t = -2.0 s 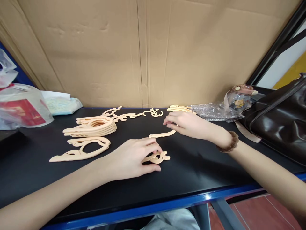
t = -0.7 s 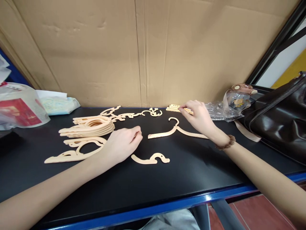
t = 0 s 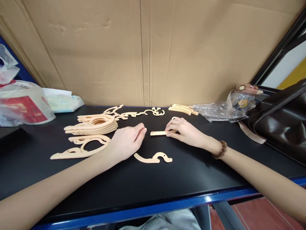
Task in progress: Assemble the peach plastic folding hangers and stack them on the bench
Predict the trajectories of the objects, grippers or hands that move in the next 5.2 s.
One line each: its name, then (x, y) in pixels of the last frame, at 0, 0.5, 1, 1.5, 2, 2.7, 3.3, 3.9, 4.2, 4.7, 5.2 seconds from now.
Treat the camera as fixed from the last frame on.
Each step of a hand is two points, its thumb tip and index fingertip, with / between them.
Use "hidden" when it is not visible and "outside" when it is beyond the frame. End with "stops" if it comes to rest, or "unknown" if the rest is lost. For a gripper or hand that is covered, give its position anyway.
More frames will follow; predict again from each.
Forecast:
peach notched hanger end piece: hidden (144, 134) (145, 137) (145, 137) (145, 137) (145, 139) (145, 136) (145, 133) (146, 131) (148, 127) (153, 135)
left hand: (145, 129)/(140, 137) (153, 137)/(140, 141) (155, 140)/(142, 143) (155, 140)/(141, 144) (155, 140)/(141, 144) (154, 140)/(142, 147) (154, 141)/(140, 147) (149, 137)/(149, 133) (146, 135)/(150, 139) (143, 132)/(146, 138) (148, 142)/(151, 138)
right hand: (166, 134)/(165, 135) (164, 136)/(163, 137) (165, 136)/(163, 137) (164, 136)/(164, 138) (164, 137)/(164, 137) (164, 138)/(163, 139) (164, 138)/(159, 138) (165, 133)/(163, 133) (166, 136)/(164, 135) (170, 131)/(171, 132) (169, 132)/(167, 132)

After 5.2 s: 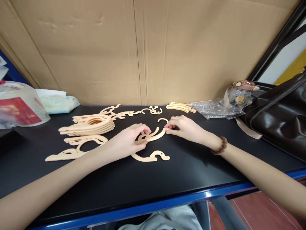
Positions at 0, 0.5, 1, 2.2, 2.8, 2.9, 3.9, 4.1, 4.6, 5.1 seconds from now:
peach folding hanger with hook: (160, 134) (157, 135) (152, 137) (160, 136) (137, 134) (137, 133) (134, 133) stops
peach notched hanger end piece: (151, 134) hidden hidden (135, 126) (136, 121) (135, 120) stops
peach notched hanger end piece: (152, 157) (152, 157) (152, 157) (174, 136) (176, 131) (176, 133) (174, 133) (174, 135) (176, 136) (180, 133)
left hand: (145, 141)/(149, 137) (140, 135)/(150, 136) (144, 132)/(149, 131) (166, 140)/(160, 132) (164, 144)/(163, 143) (163, 144)/(162, 142) (169, 137)/(159, 139) (169, 138)/(161, 140) (171, 140)/(162, 143) (172, 138)/(167, 139)
right hand: (167, 131)/(165, 130) (166, 133)/(161, 133) (161, 141)/(155, 138) (178, 137)/(178, 138) (180, 134)/(180, 135) (180, 135)/(180, 136) (178, 137)/(170, 138) (177, 139)/(169, 139) (177, 143)/(170, 142) (176, 142)/(171, 141)

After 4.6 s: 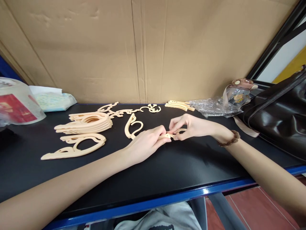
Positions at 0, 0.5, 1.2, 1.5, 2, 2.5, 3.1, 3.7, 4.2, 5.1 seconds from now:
peach folding hanger with hook: (132, 132) (132, 133) (131, 134) (131, 134) (138, 133) (156, 132) (158, 141) (158, 137) (157, 138) (154, 138)
peach notched hanger end piece: (175, 134) (178, 132) (179, 133) (178, 130) (178, 128) (176, 130) hidden hidden hidden hidden
left hand: (169, 138)/(160, 141) (170, 136)/(165, 138) (170, 137)/(165, 139) (170, 137)/(165, 138) (163, 140)/(169, 138) (143, 133)/(157, 127) (143, 135)/(155, 129) (152, 142)/(152, 139) (152, 146)/(151, 142) (146, 125)/(149, 121)
right hand: (175, 141)/(168, 140) (175, 140)/(169, 139) (174, 141)/(174, 140) (175, 139)/(172, 139) (180, 132)/(176, 135) (181, 124)/(177, 130) (171, 130)/(166, 133) (162, 148)/(157, 136) (159, 151)/(157, 135) (161, 148)/(155, 135)

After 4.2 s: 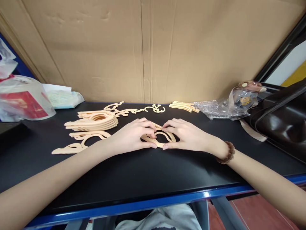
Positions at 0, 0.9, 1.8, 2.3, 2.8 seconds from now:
peach folding hanger with hook: (162, 138) (158, 138) (161, 133) (162, 130) (163, 131)
left hand: (156, 146)/(155, 142) (150, 125)/(154, 121) (154, 128)/(154, 118) (149, 119)/(150, 122) (160, 145)/(159, 120)
right hand: (163, 150)/(161, 135) (165, 148)/(160, 135) (165, 133)/(164, 132) (166, 131)/(167, 130) (166, 131)/(166, 129)

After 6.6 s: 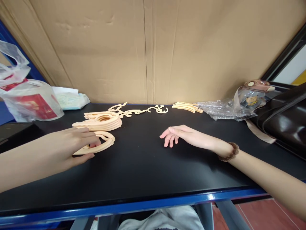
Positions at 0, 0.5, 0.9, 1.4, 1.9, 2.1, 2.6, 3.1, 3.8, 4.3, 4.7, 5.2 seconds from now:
pair of peach hanger end pieces: (134, 112) (134, 112) (134, 112) (139, 111) (141, 101) (146, 111) (159, 143) (161, 144) (162, 147) stops
peach hanger hook: (151, 109) (151, 109) (151, 109) (151, 109) (151, 109) (151, 109) (151, 109) (153, 105) (160, 126) stops
pair of peach hanger arms: (185, 109) (185, 109) (185, 109) (185, 109) (185, 109) (185, 109) (185, 109) (185, 109) (185, 109) (184, 106) (183, 110) (176, 122)
right hand: (169, 128)/(161, 139) (168, 129)/(160, 140) (167, 132)/(160, 141) (166, 135)/(160, 142) (166, 137)/(159, 142) (171, 123)/(167, 128) (160, 111)/(162, 109) (158, 107)/(162, 109) (182, 112)/(181, 106) (188, 112)/(186, 109) (187, 114)/(187, 115) (182, 123)/(177, 122)

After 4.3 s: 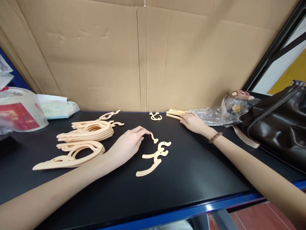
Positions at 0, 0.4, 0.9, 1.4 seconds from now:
pair of peach hanger arms: (176, 116) (175, 119) (168, 133) (172, 134)
left hand: (142, 137)/(151, 136) (142, 136)/(145, 134) (142, 135)/(147, 131) (138, 143)/(151, 138)
right hand: (181, 120)/(179, 117) (180, 122)/(180, 122) (175, 131)/(170, 130) (175, 136)/(169, 131)

